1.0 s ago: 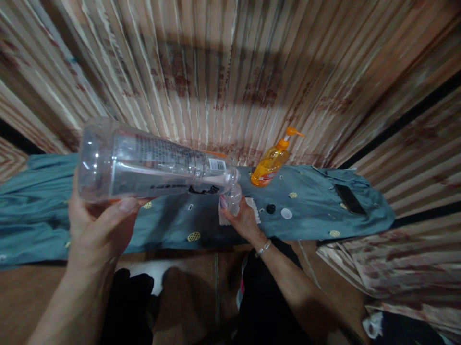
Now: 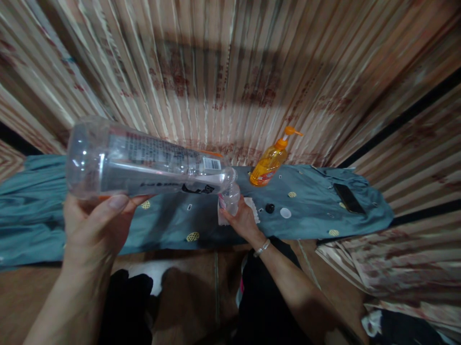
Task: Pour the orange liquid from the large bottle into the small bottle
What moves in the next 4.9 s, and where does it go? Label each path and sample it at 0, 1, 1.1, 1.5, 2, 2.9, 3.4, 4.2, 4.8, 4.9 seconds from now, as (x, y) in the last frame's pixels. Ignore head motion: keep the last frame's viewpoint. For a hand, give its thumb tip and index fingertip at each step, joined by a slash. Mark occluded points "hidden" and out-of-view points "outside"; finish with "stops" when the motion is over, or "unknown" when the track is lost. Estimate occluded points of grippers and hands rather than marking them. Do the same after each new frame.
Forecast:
left hand: (135, 190)/(93, 152) (137, 192)/(104, 158) (135, 192)/(115, 179) (132, 193)/(122, 197) (150, 195)/(138, 187) (147, 189)/(137, 191) (151, 189)/(139, 196) (145, 189)/(137, 201) stops

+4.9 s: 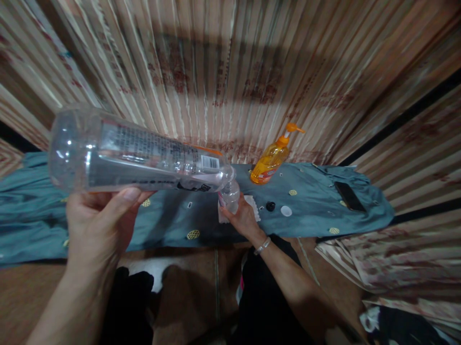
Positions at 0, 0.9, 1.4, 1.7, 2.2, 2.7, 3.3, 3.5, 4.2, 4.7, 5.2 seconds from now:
large clear plastic bottle: (135, 157) (135, 156) (135, 156) (135, 154) (136, 155) (138, 155) (143, 157) (147, 158) (157, 162) (157, 159) (158, 157)
left hand: (145, 187)/(137, 198) (145, 185)/(133, 188) (143, 185)/(135, 195) (144, 184)/(132, 185) (145, 184)/(139, 182) (145, 185)/(139, 180) (148, 186)/(142, 185) (150, 185)/(137, 177) (163, 190)/(140, 176) (163, 187)/(146, 174) (168, 188)/(156, 182)

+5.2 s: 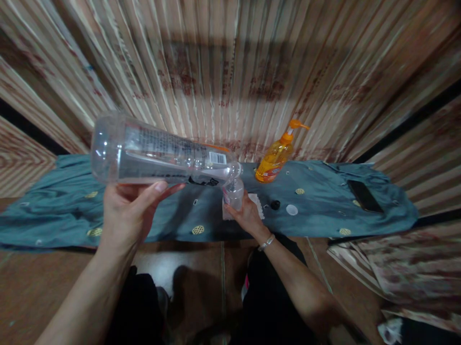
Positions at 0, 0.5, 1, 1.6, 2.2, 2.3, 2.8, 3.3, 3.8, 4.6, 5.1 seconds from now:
large clear plastic bottle: (160, 155) (155, 154) (161, 152) (160, 151) (160, 150) (159, 149) (160, 148) (159, 145) (156, 144) stops
left hand: (170, 182)/(159, 177) (167, 182)/(159, 176) (171, 179)/(161, 174) (170, 178)/(158, 177) (169, 178)/(159, 175) (168, 178)/(158, 173) (171, 174)/(159, 170) (173, 176)/(157, 172) (171, 174)/(146, 150) (170, 175)/(153, 167) (170, 174)/(159, 169)

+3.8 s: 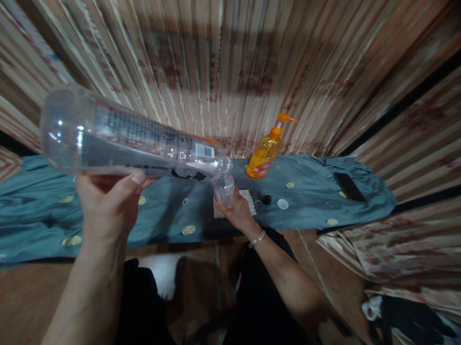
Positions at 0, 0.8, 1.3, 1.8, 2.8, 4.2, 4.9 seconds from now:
left hand: (148, 174)/(117, 146) (149, 174)/(126, 166) (148, 173)/(134, 169) (150, 173)/(136, 173) (152, 171)/(135, 175) (153, 172)/(138, 167) (155, 172)/(142, 171)

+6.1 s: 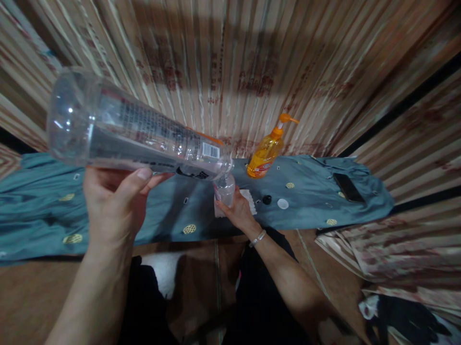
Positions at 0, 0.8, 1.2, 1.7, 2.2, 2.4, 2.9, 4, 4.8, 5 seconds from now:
left hand: (157, 171)/(134, 160) (168, 171)/(133, 144) (167, 171)/(142, 159) (167, 170)/(145, 164) (165, 169)/(144, 161) stops

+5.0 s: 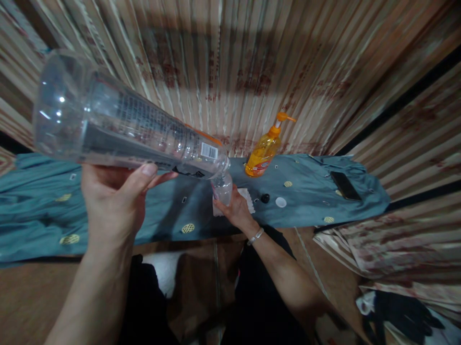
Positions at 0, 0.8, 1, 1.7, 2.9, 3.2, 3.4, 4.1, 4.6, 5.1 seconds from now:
large clear plastic bottle: (125, 126) (126, 124) (126, 122) (127, 122) (124, 122) (123, 121) (122, 119) (119, 117) stops
left hand: (165, 167)/(145, 158) (166, 166)/(143, 155) (167, 167)/(129, 140) (168, 167)/(140, 146) (183, 172)/(149, 148) (183, 171)/(148, 146) (183, 174)/(142, 142) (180, 170)/(144, 152) (178, 169)/(143, 154) (183, 172)/(140, 148)

